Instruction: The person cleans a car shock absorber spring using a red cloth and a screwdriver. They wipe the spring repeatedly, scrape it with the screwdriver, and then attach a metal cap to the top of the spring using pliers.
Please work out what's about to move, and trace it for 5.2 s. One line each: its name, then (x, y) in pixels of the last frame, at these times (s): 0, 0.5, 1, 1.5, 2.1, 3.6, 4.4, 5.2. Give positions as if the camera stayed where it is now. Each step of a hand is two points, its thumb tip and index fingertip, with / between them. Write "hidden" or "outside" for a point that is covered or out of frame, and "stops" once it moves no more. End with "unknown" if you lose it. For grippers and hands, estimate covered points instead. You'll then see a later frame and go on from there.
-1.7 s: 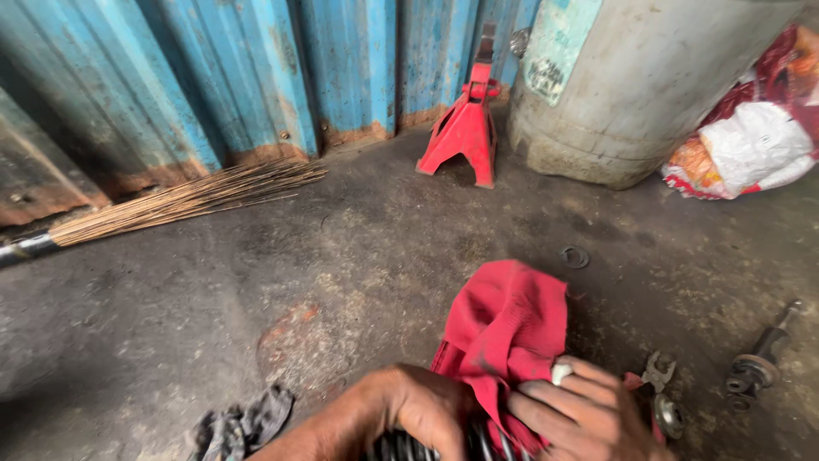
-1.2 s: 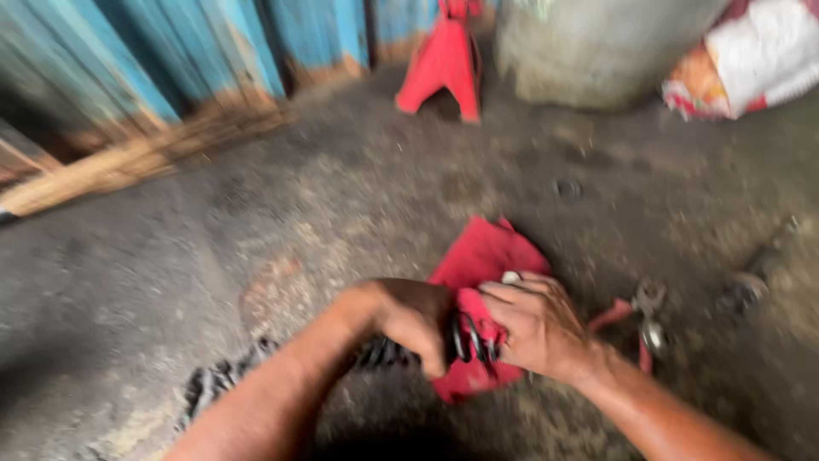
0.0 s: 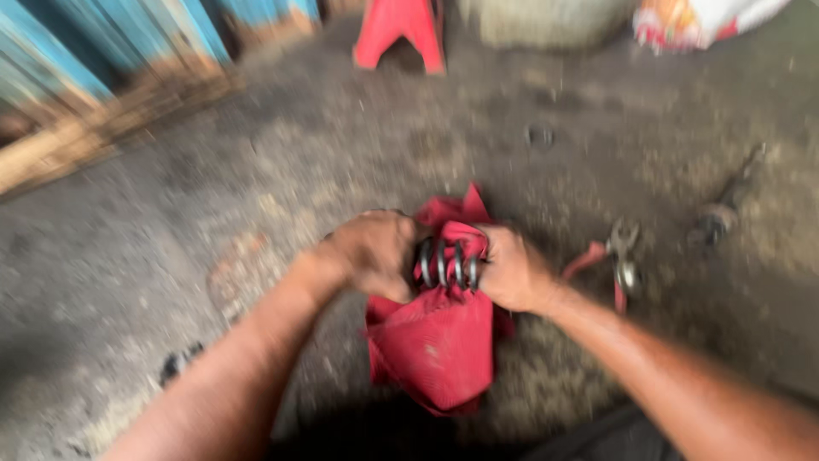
black coil spring: (403, 256) (399, 257) (384, 227) (371, 278) (368, 217) (394, 206) (437, 243) (280, 153)
red cloth: (438, 314) (441, 322) (434, 307) (449, 292) (439, 292) (430, 284) (463, 328) (481, 307)
left hand: (399, 295)/(401, 273) (400, 269)/(407, 251) (410, 251)/(419, 211) (369, 313)/(384, 292) (404, 217)/(393, 188) (424, 204)/(424, 186) (422, 245)/(458, 214) (217, 98)/(235, 81)
right hand: (454, 267)/(441, 254) (467, 273)/(457, 274) (463, 255)/(454, 261) (555, 184)/(528, 171) (438, 360)/(440, 336) (430, 288)/(434, 249) (439, 282)/(422, 248) (526, 293)/(524, 249)

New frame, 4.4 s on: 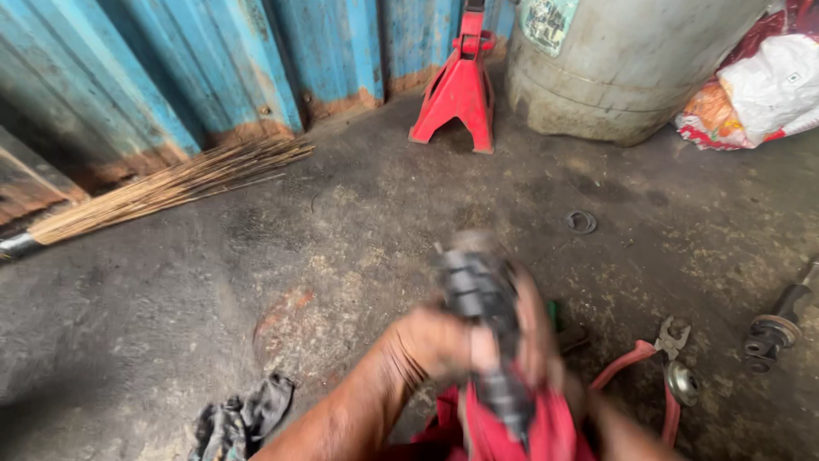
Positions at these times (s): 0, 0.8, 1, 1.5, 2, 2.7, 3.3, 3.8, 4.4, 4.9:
black coil spring: (489, 339) (357, 244) (434, 271) (491, 224) (431, 280) (429, 286) (462, 268) (442, 239) (435, 294) (430, 272)
red cloth: (512, 425) (524, 404) (521, 411) stops
left hand: (477, 340)/(508, 314) (318, 200)/(331, 186) (441, 265)/(436, 220) (277, 111)/(279, 92) (344, 150)/(360, 142) (329, 145)/(344, 133) (314, 135)/(328, 126) (429, 231)/(425, 210) (303, 146)/(312, 140) (363, 170)/(373, 164)
right hand: (480, 371)/(463, 334) (563, 392)/(561, 345) (493, 353)/(520, 245) (463, 213)/(485, 193) (409, 244)/(434, 225) (416, 253)/(425, 247) (414, 278)/(430, 264) (454, 267)/(514, 213) (428, 251)/(443, 242) (399, 254)/(414, 242)

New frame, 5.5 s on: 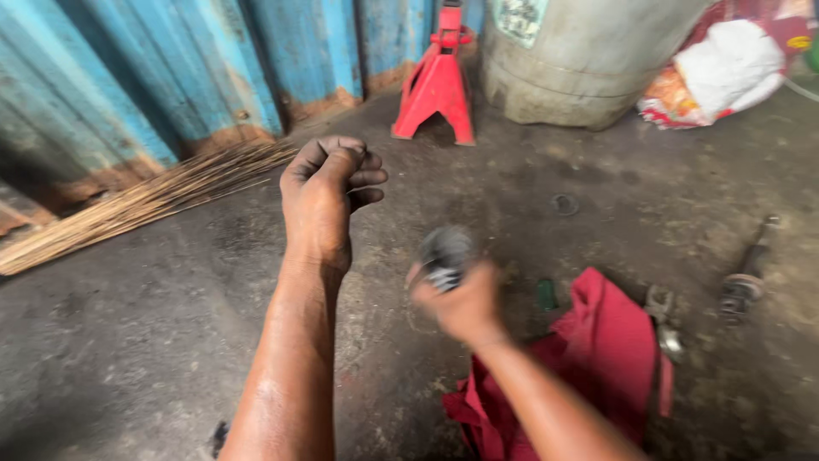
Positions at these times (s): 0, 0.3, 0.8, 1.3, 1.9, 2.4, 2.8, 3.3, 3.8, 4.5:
black coil spring: (445, 262) (474, 275) (451, 300) (444, 298) (401, 258) (368, 269) (445, 327) (420, 283) (410, 299) (383, 271)
red cloth: (569, 374) (569, 374) (569, 374) (569, 374) (547, 394) (432, 402) (432, 402) (499, 264) (518, 251) (619, 107)
left hand: (348, 151)/(359, 150) (381, 158)/(387, 159) (451, 300)/(464, 253) (478, 307)/(459, 251) (439, 210)/(423, 208) (428, 234)/(405, 214) (503, 322)/(485, 272) (469, 256)/(449, 221) (459, 278)/(434, 236) (439, 241)/(417, 212)
right hand: (412, 256)/(431, 234) (416, 276)/(436, 261) (430, 330)/(449, 279) (491, 378)/(499, 346) (563, 359)/(557, 312) (602, 337)/(597, 327) (524, 328)/(531, 287) (560, 273)/(569, 232) (468, 393)/(453, 319) outside

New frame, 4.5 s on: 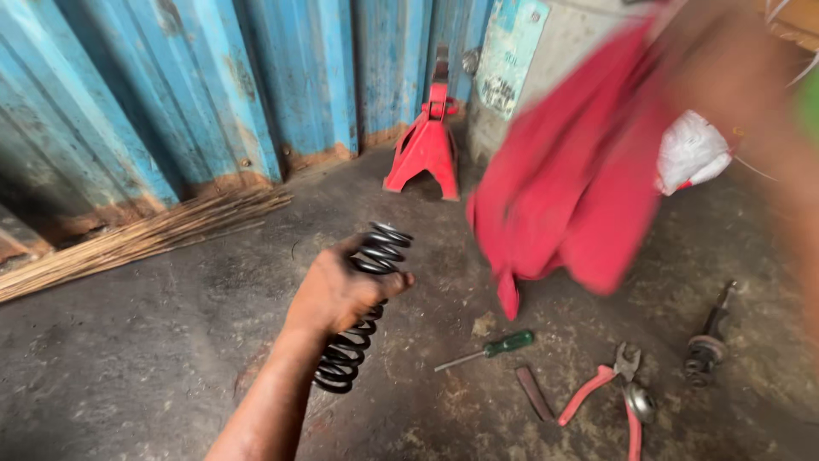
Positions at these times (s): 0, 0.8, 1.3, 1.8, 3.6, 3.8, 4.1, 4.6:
black coil spring: (361, 307) (336, 298) (264, 327) (368, 359) (340, 295) (345, 322) (390, 348) (350, 261)
red cloth: (576, 173) (531, 233) (509, 262) (530, 263) (491, 390) (513, 403) stops
shock absorber damper: (710, 336) (710, 336) (710, 336) (710, 336) (710, 336) (710, 336) (715, 324) (566, 282)
left hand: (414, 282)/(397, 254) (390, 272)/(357, 229) (324, 350)/(313, 288) (412, 381)/(407, 336) (374, 310)/(389, 279) (371, 328)/(377, 317) (412, 353)/(426, 324) (336, 208)/(322, 212)

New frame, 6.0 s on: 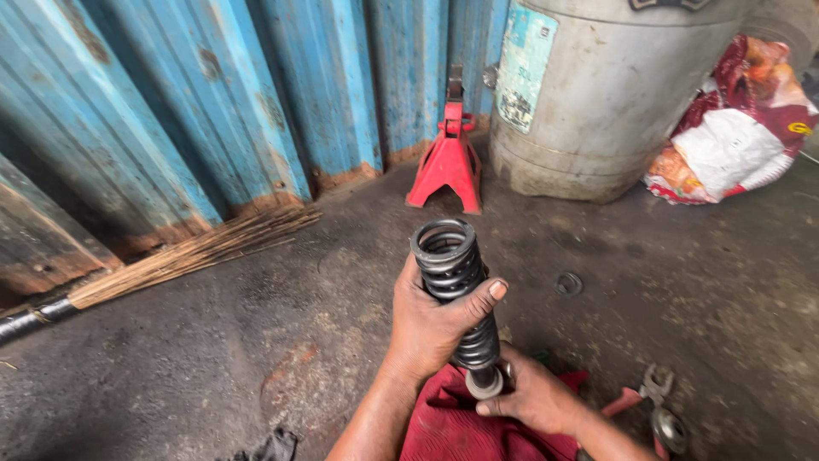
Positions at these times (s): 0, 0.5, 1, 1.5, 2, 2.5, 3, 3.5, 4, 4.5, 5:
black coil spring: (461, 295) (503, 338) (528, 352) (519, 331) (527, 339) (522, 340) (514, 352) (512, 363) (509, 364) (514, 356) (517, 355)
shock absorber damper: (481, 371) (510, 351) (537, 361) (530, 337) (526, 342) (522, 346) (515, 358) (509, 364) (508, 368) (510, 359) (509, 353)
round metal cap: (671, 430) (678, 433) (685, 436) (674, 276) (548, 295) (540, 311) (524, 323) (522, 317) (514, 315) (527, 321) (530, 323)
left hand: (506, 286)/(470, 251) (542, 337)/(513, 299) (564, 354)/(539, 295) (564, 327)/(532, 293) (570, 349)/(545, 302) (561, 355)/(546, 302) (560, 355)/(521, 289) (527, 340)/(532, 285) (537, 329)/(523, 296) (555, 336)/(538, 303) (561, 339)/(543, 304)
right hand: (483, 410)/(474, 358) (540, 420)/(521, 361) (646, 435)/(663, 427) (705, 255)/(649, 266) (541, 323)/(555, 264) (540, 327)/(528, 288) (529, 343)/(523, 295) (538, 334)/(528, 285) (559, 315)/(539, 269) (545, 302)/(536, 294) (549, 301)/(538, 304)

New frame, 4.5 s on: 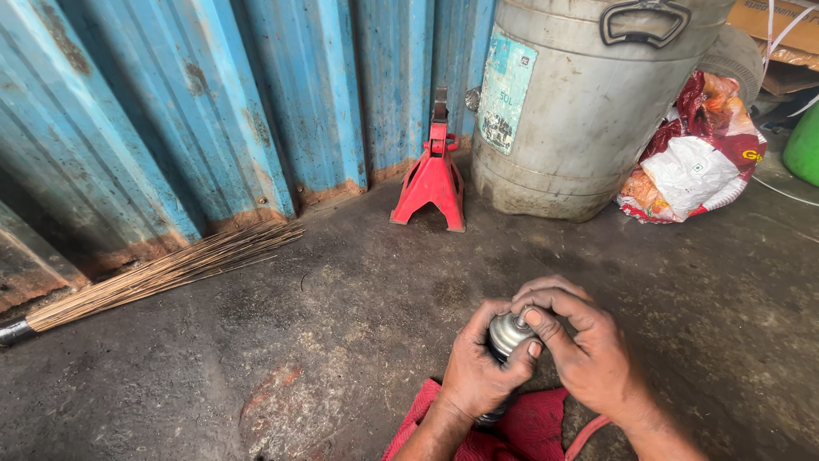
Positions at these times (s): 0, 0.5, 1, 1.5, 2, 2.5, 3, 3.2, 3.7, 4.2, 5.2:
black coil spring: (499, 369) (503, 367) (498, 365) (503, 364) (504, 364) (503, 363) (502, 364) (507, 364) (514, 362) (508, 358) (448, 407)
shock absorber damper: (500, 369) (503, 367) (499, 365) (505, 364) (505, 364) (504, 363) (503, 364) (508, 364) (516, 362) (511, 358) (453, 403)
round metal cap: (512, 333) (515, 336) (512, 331) (516, 332) (517, 334) (516, 330) (517, 328) (521, 332) (527, 333) (538, 337) (497, 352)
red-handled pliers: (594, 430) (594, 430) (594, 430) (618, 424) (658, 335) (621, 335) (586, 330) (593, 338) (588, 354) (578, 380) (550, 392)
left hand: (538, 348)/(522, 315) (545, 351)/(526, 317) (538, 347)/(523, 311) (540, 349)/(522, 313) (546, 351)/(526, 315) (543, 347)/(525, 311) (546, 350)/(525, 314) (547, 351)/(525, 310) (547, 348)/(528, 312) (566, 372)/(535, 318) (503, 386)/(525, 346)
right hand: (529, 314)/(520, 307) (533, 313)/(523, 316) (529, 315)/(508, 309) (573, 422)/(605, 423) (652, 363)/(629, 326) (660, 385)/(623, 337) (625, 361)/(594, 333) (617, 367)/(624, 321) (608, 388)/(603, 352) (584, 421)/(596, 372) (570, 434)/(563, 374)

